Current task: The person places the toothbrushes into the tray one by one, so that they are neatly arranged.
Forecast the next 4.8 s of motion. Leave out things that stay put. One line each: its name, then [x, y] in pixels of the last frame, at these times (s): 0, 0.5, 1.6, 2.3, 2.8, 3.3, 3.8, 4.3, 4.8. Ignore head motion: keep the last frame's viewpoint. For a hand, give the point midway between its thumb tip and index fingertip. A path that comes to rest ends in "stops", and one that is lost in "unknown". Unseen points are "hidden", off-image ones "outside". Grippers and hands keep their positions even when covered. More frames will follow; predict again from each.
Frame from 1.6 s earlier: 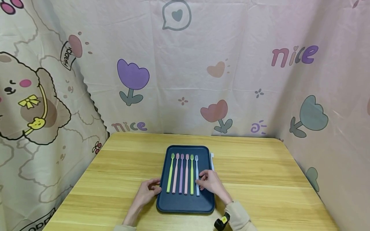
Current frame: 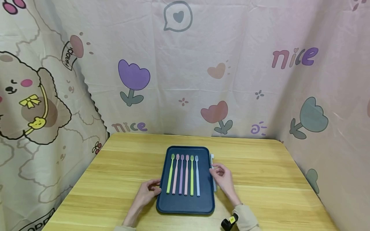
right hand: [207, 170] [212, 172] [213, 175] [212, 175] [213, 176] [214, 177] [214, 177] [213, 176] [210, 176]

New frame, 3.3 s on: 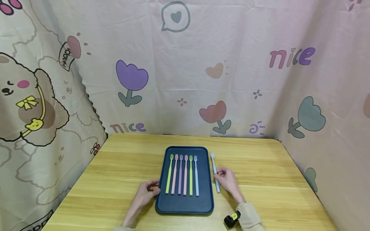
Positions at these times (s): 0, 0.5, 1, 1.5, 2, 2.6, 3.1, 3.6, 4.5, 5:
light blue toothbrush: [215, 173] [216, 172] [216, 172] [215, 172] [209, 173] [204, 174] stops
right hand: [213, 177] [213, 177] [212, 176] [209, 176] [204, 179] [200, 180] stops

